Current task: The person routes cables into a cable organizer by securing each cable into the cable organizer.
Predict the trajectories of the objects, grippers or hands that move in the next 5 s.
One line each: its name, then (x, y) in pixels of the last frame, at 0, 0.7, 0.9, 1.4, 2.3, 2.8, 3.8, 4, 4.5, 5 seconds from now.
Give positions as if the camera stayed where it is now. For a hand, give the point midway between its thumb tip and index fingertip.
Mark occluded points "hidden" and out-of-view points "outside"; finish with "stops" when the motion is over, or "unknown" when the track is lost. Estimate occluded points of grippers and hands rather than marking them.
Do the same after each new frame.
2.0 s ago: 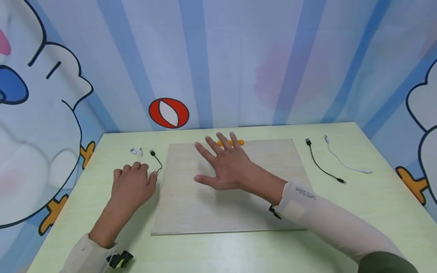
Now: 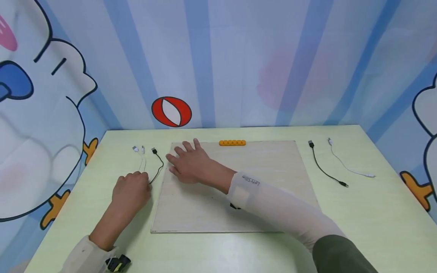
right hand: (173, 161) (169, 158) (168, 158) (166, 158) (163, 157) (164, 155) (164, 156) (164, 155) (162, 152) (163, 148)

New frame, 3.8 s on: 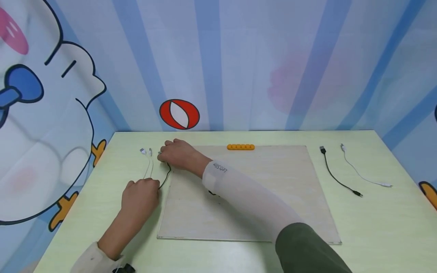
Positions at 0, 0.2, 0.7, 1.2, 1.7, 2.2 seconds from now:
short black USB cable: (169, 172) (168, 172) (165, 171) (164, 166) (174, 165) (184, 163)
left hand: (160, 189) (160, 189) (160, 188) (160, 188) (165, 186) (173, 185)
right hand: (171, 159) (171, 158) (169, 154) (170, 151) (186, 150) (196, 146)

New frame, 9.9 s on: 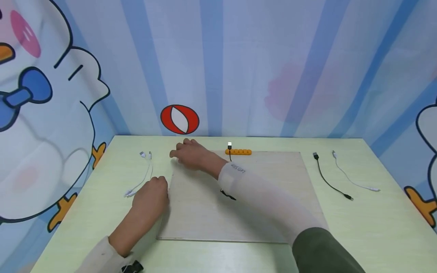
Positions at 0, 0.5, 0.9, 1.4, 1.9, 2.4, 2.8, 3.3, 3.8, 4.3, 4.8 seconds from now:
short white USB cable: (152, 174) (152, 174) (152, 174) (152, 174) (153, 178) (153, 178) (153, 178) (155, 178) (160, 176) (166, 177) (174, 174)
left hand: (166, 188) (149, 189) (145, 190) (144, 190) (144, 190) (143, 193) (143, 194) (144, 194) (146, 193) (150, 193) (156, 192)
right hand: (179, 158) (174, 160) (167, 163) (159, 168) (159, 169) (161, 167) (162, 162) (167, 163) (176, 162) (182, 162) (189, 160)

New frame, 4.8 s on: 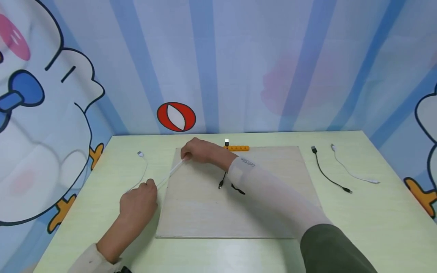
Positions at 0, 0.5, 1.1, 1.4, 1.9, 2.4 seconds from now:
short white USB cable: (171, 173) (182, 169) (192, 168) (200, 167) (210, 164) (217, 162)
left hand: (154, 191) (167, 188) (179, 191) (187, 190) (200, 189) (212, 188)
right hand: (187, 158) (196, 152) (202, 149) (206, 146) (215, 145) (218, 144)

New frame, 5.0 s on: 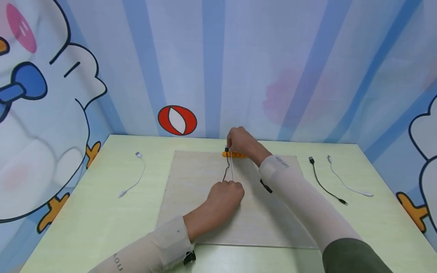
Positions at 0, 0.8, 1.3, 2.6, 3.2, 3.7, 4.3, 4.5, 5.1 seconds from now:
left hand: (232, 190) (233, 190) (231, 191) (232, 194) (233, 193) (233, 191) (231, 189) (229, 189) (217, 189)

